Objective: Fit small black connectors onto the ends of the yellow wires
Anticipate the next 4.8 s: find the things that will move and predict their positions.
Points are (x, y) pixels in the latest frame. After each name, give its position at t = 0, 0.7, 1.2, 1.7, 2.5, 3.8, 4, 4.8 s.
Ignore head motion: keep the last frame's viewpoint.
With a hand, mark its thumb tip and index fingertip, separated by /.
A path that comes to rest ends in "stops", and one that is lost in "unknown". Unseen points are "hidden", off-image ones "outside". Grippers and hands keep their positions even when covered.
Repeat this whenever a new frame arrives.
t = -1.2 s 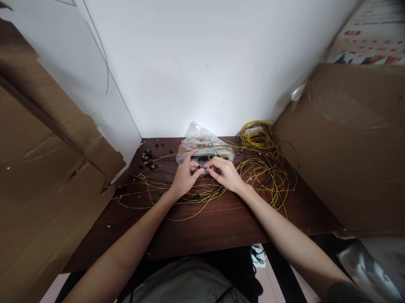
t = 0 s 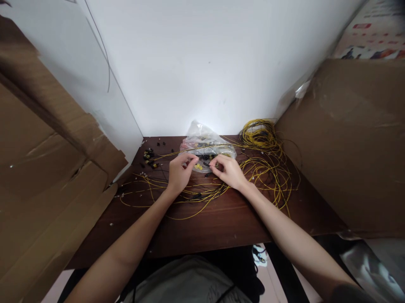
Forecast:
thin black wire: (196, 160) (186, 153) (185, 153) (185, 153) (186, 153) stops
left hand: (198, 159)/(198, 161) (185, 151)/(186, 153) (187, 151)/(186, 154) (187, 152)/(187, 154) (188, 152)/(187, 153) (191, 154)/(191, 155) stops
right hand: (213, 167)/(210, 167) (210, 170)/(209, 165) (214, 169)/(209, 164) (217, 169)/(211, 167) (217, 166)/(214, 168) (224, 170)/(205, 164) (225, 170)/(206, 164) (216, 164)/(212, 165)

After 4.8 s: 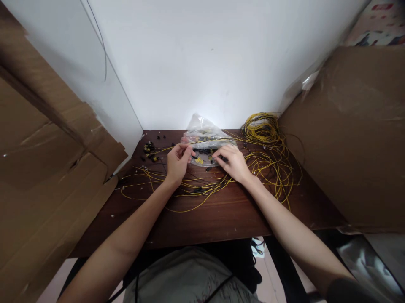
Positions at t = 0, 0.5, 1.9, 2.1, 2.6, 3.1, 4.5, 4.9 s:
thin black wire: (189, 148) (188, 148) (188, 149) (187, 148) (182, 145) (177, 143) (185, 146) (184, 146)
left hand: (193, 148)/(192, 149) (193, 147)/(191, 149) (190, 149)/(190, 151) (190, 148)/(189, 151) (185, 143)/(184, 146) (179, 141)/(180, 145) (186, 146)/(186, 148) (185, 146)/(184, 148)
right hand: (217, 158)/(213, 159) (220, 156)/(210, 155) (219, 161)/(217, 163) (218, 163)/(217, 164) (213, 164)/(220, 171) (214, 167)/(216, 165) (216, 163)/(219, 164) (217, 158)/(219, 159)

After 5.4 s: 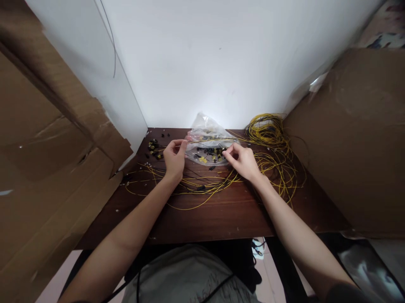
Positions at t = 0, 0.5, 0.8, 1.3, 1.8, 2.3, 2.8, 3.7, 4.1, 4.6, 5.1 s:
thin black wire: (185, 142) (183, 136) (186, 133) (192, 141) (195, 156) (194, 157) (195, 159) (189, 141) (185, 144) (192, 148) (199, 157)
small black connector: (223, 152) (220, 151) (215, 156) (213, 152) (201, 154) (203, 158) (203, 160) hidden hidden hidden hidden
left hand: (187, 141)/(187, 143) (179, 136)/(179, 142) (185, 138)/(185, 143) (190, 142)/(193, 141) (203, 161)/(206, 154) (202, 161)/(205, 159) (201, 162)/(205, 160) (192, 144)/(197, 141) (184, 148)/(181, 148) (192, 151)/(193, 146) (203, 160)/(208, 157)
right hand: (224, 153)/(227, 156) (221, 154)/(220, 153) (215, 157)/(215, 151) (214, 154)/(213, 160) (201, 155)/(203, 162) (203, 160)/(205, 166) (205, 162)/(207, 167) (206, 162)/(205, 165) stops

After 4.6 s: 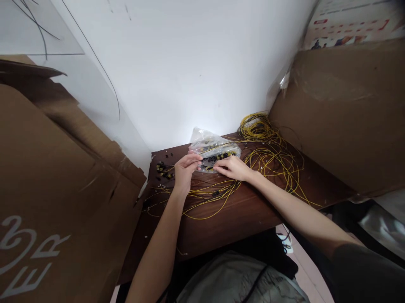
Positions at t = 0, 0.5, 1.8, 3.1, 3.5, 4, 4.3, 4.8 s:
thin black wire: (199, 161) (207, 167) (195, 156) (206, 166) stops
left hand: (201, 163)/(200, 158) (211, 168)/(214, 165) (199, 160)/(196, 148) (214, 169)/(213, 164) (215, 169)/(213, 165) stops

